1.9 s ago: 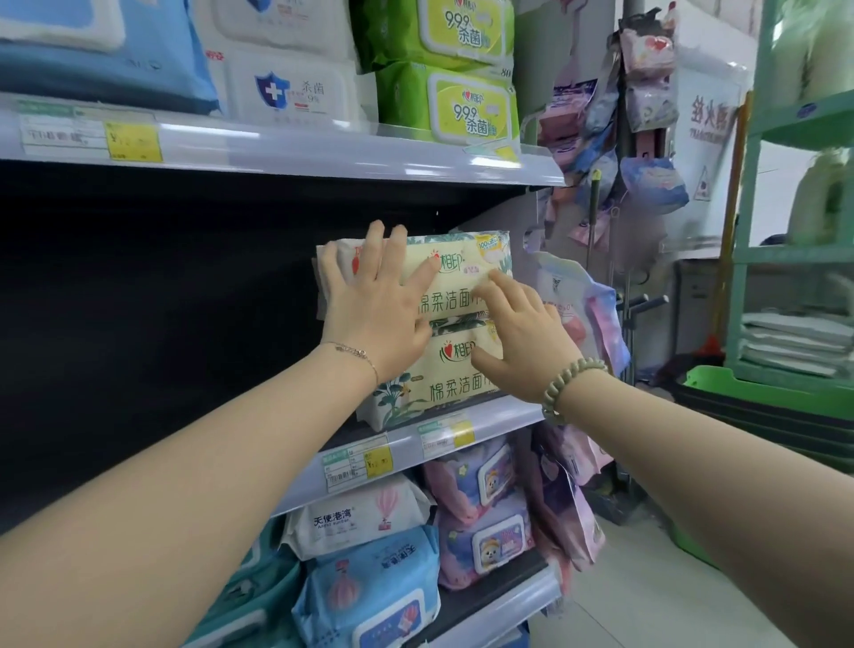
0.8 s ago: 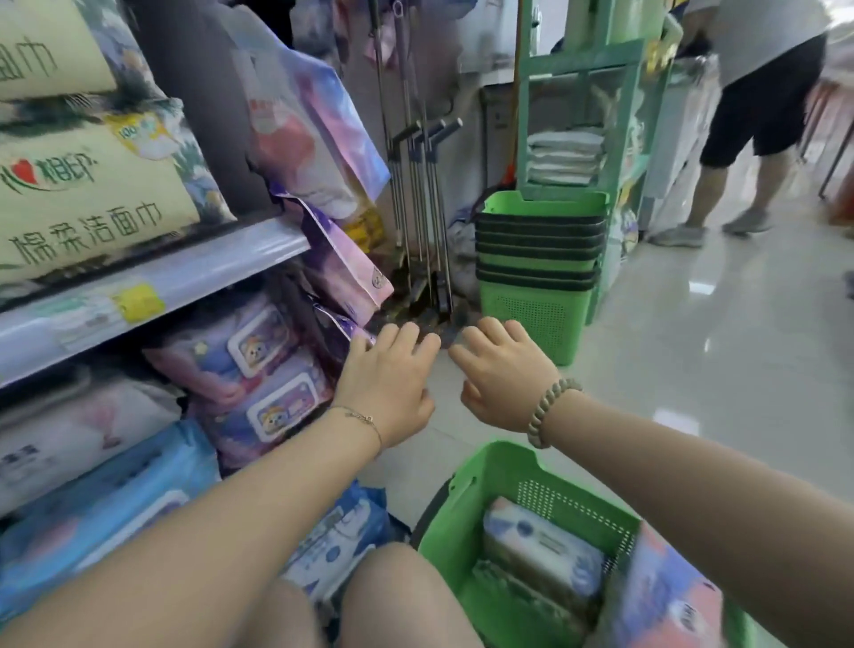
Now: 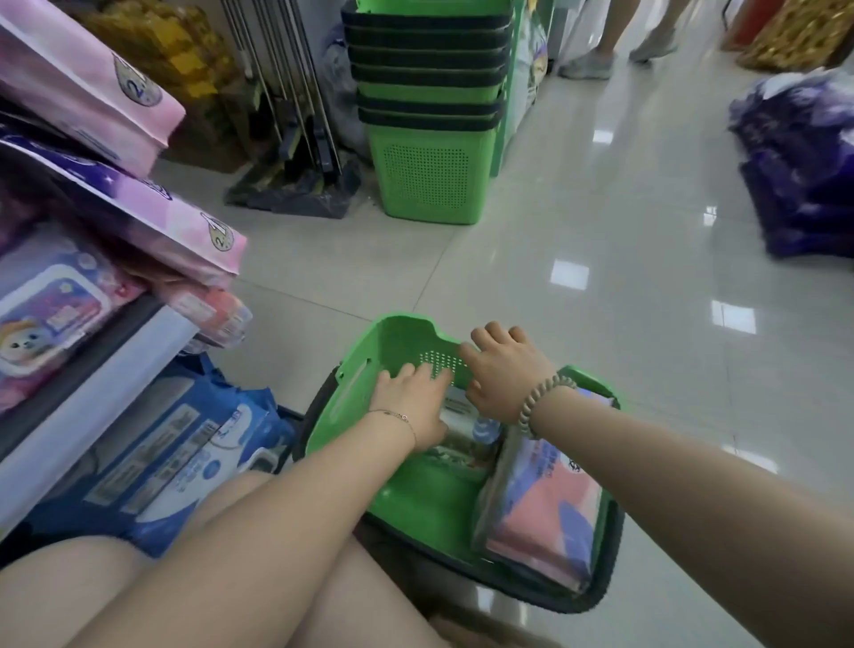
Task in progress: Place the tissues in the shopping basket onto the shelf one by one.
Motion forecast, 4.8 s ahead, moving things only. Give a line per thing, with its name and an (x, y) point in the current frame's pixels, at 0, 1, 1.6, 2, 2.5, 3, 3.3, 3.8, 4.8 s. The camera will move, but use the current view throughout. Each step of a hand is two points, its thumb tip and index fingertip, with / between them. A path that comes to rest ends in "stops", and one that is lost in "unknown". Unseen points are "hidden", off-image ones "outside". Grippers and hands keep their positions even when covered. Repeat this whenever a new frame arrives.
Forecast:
pink and blue tissue pack: (550, 497) (533, 514) (417, 395) (151, 358) outside hidden hidden hidden hidden
left hand: (440, 416)/(442, 378) (543, 476)/(515, 474) (453, 374)/(446, 375) (359, 319)/(355, 321) outside unknown
right hand: (477, 388)/(479, 367) (509, 393)/(516, 380) (436, 343)/(442, 308) (322, 408)/(328, 278) (219, 378)/(96, 225) unknown

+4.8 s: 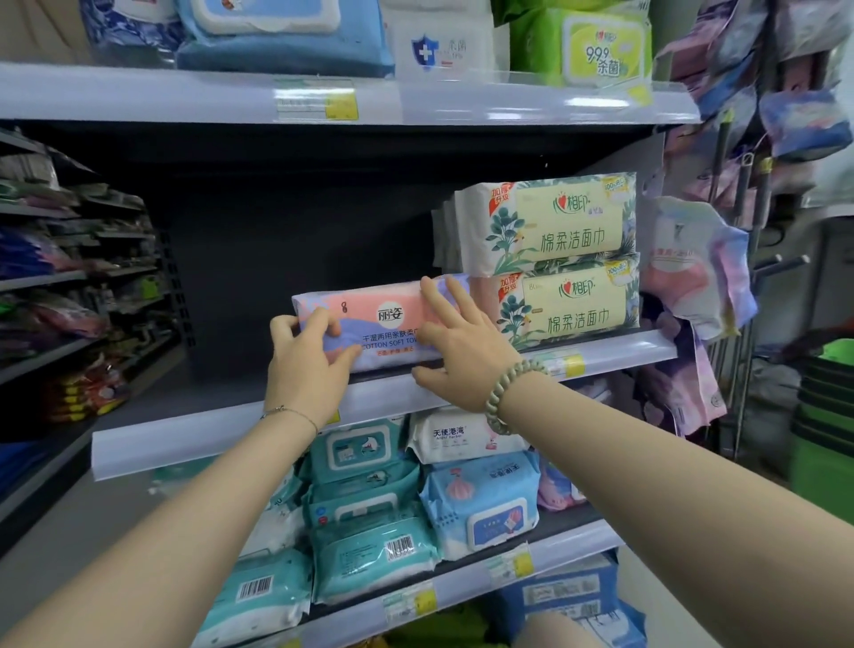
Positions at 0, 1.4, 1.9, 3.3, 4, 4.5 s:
left hand: (352, 344)/(338, 338) (680, 480)/(669, 444) (839, 625)/(830, 579) outside outside outside
right hand: (417, 365)/(420, 343) (741, 477)/(754, 462) outside outside outside outside

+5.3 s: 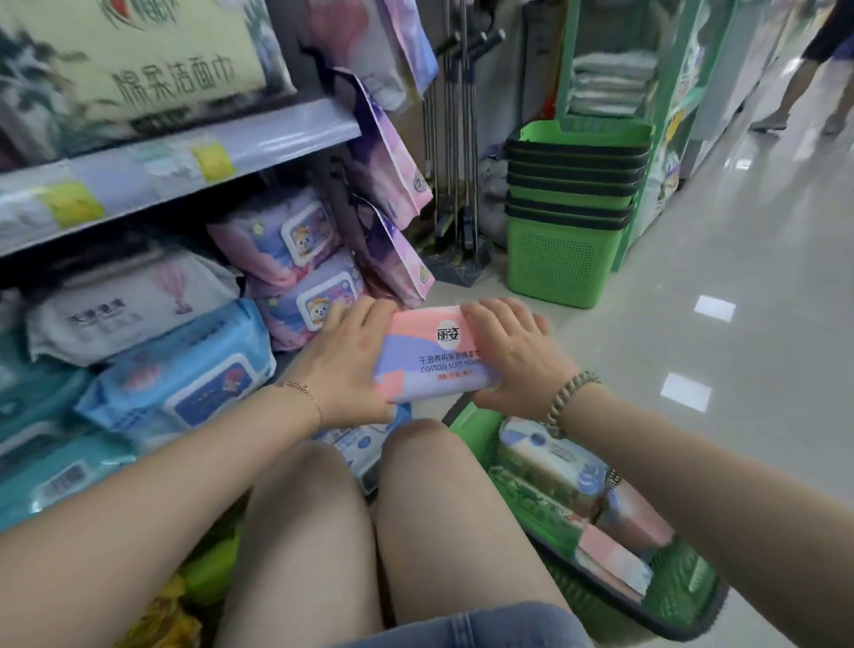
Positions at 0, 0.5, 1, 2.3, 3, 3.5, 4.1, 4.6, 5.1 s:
pink and blue tissue pack: (434, 351) (261, 297) (24, 220) outside outside stops
left hand: (388, 407)/(387, 326) (219, 384)/(211, 262) outside outside outside (206, 294)/(207, 263) (445, 344)/(450, 309) (540, 404)/(542, 375) (554, 467)/(567, 439)
right hand: (475, 393)/(466, 310) (362, 335)/(326, 240) (220, 283)/(143, 154) outside outside (301, 266)/(300, 235) (497, 336)/(496, 308) (561, 402)/(560, 376) (582, 468)/(585, 446)

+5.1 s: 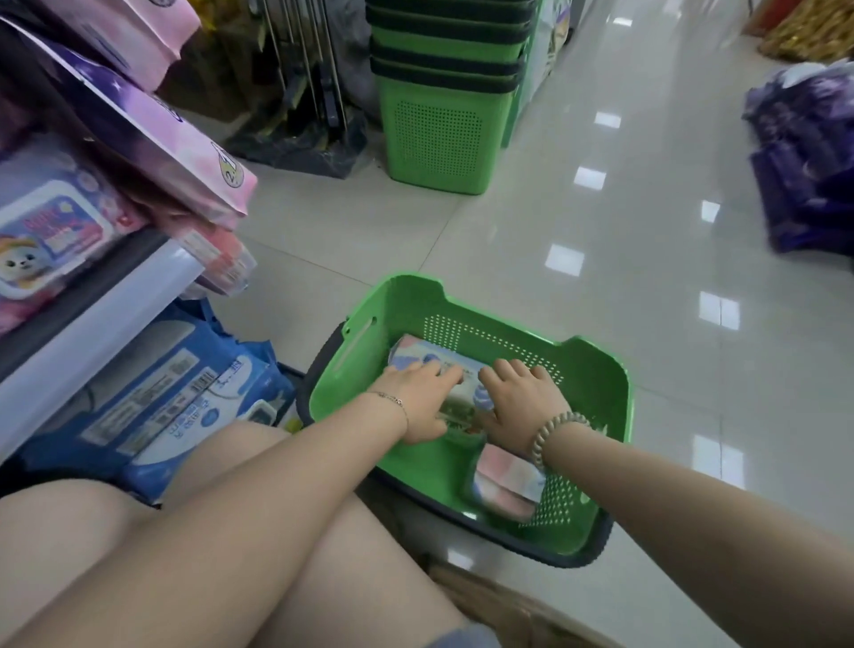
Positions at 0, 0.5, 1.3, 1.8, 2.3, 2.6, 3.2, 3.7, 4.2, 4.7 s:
pink and blue tissue pack: (507, 484) (487, 483) (485, 487) (481, 437) (477, 389) (462, 329) (376, 222) outside hidden hidden
left hand: (446, 414)/(460, 375) (453, 428)/(471, 384) (447, 431)/(465, 392) (439, 422)/(458, 378) (431, 430)/(424, 350) (424, 423)/(393, 312) (326, 340)/(254, 188) outside unknown
right hand: (478, 407)/(480, 378) (473, 475)/(474, 442) (482, 482)/(483, 449) (455, 432)/(477, 387) (465, 340)/(493, 297) (481, 255)/(509, 226) (450, 132)/(461, 100) outside unknown

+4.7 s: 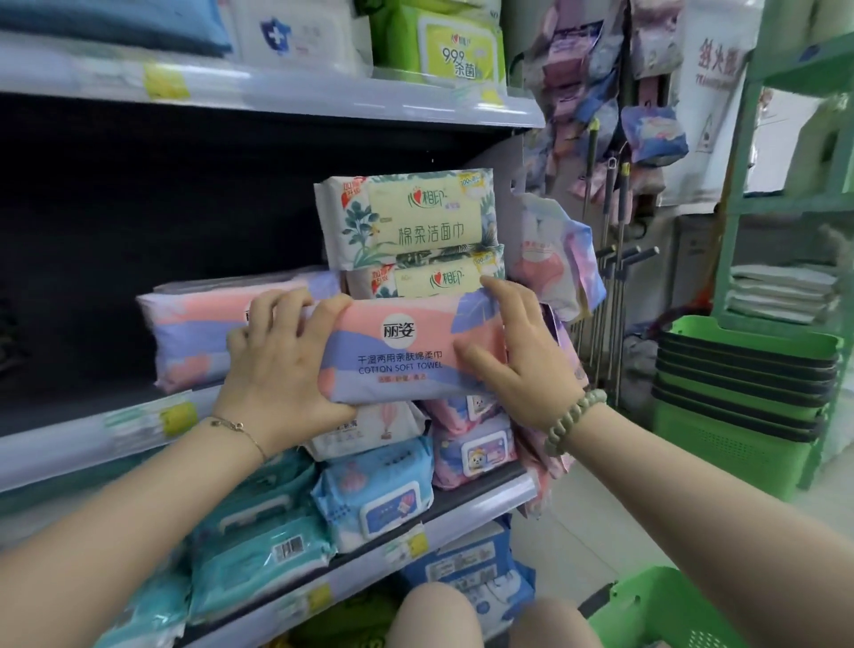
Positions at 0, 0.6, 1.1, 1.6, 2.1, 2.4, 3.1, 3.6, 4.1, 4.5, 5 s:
pink and blue tissue pack: (407, 347) (277, 331) (255, 314) (255, 318) (268, 321) stops
left hand: (359, 404)/(340, 304) (202, 390)/(193, 310) (218, 381)/(184, 298) (234, 353)/(201, 313) (232, 346)/(206, 335) (296, 362)/(284, 341) (501, 418)/(490, 398) (607, 482)/(609, 450) (678, 584)/(681, 546) outside/(722, 625) outside
right hand: (459, 334)/(480, 274) (337, 320)/(338, 272) (312, 303)/(312, 265) (316, 307)/(315, 285) (323, 346)/(329, 323) (349, 363)/(351, 342) (532, 413)/(533, 391) (638, 492)/(638, 466) (712, 589)/(709, 559) outside/(738, 622) outside

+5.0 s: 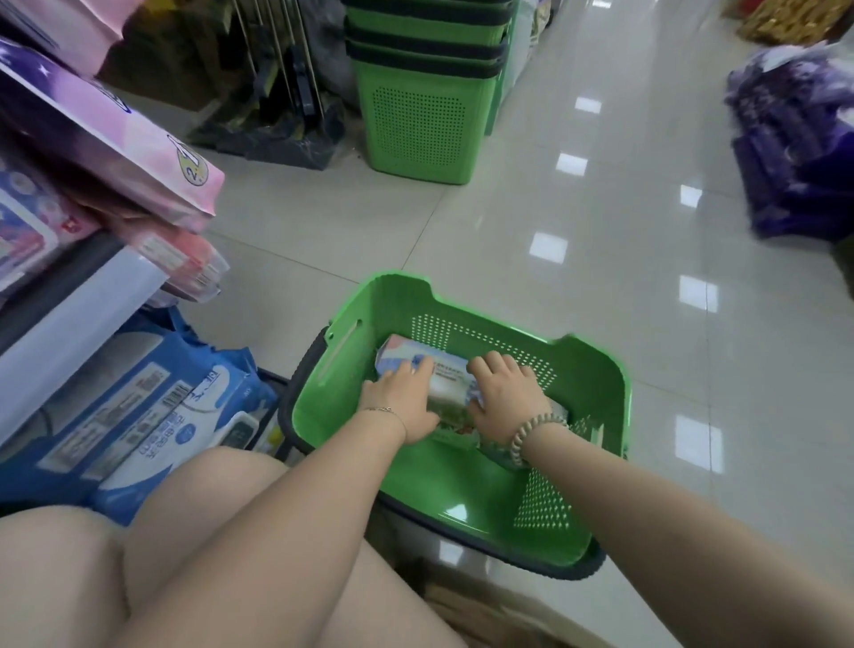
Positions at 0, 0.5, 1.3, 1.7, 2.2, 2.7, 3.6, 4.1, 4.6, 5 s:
pink and blue tissue pack: (514, 444) (511, 432) (502, 443) (501, 462) (458, 393) (427, 353) hidden hidden hidden hidden
left hand: (436, 410)/(429, 362) (431, 426)/(437, 391) (443, 426)/(445, 389) (444, 421)/(446, 378) (441, 434)/(404, 330) (389, 408)/(347, 300) unknown
right hand: (466, 394)/(467, 369) (493, 425)/(508, 390) (475, 437)/(497, 401) (481, 424)/(496, 386) (451, 343)/(463, 283) (461, 315)/(482, 201) unknown

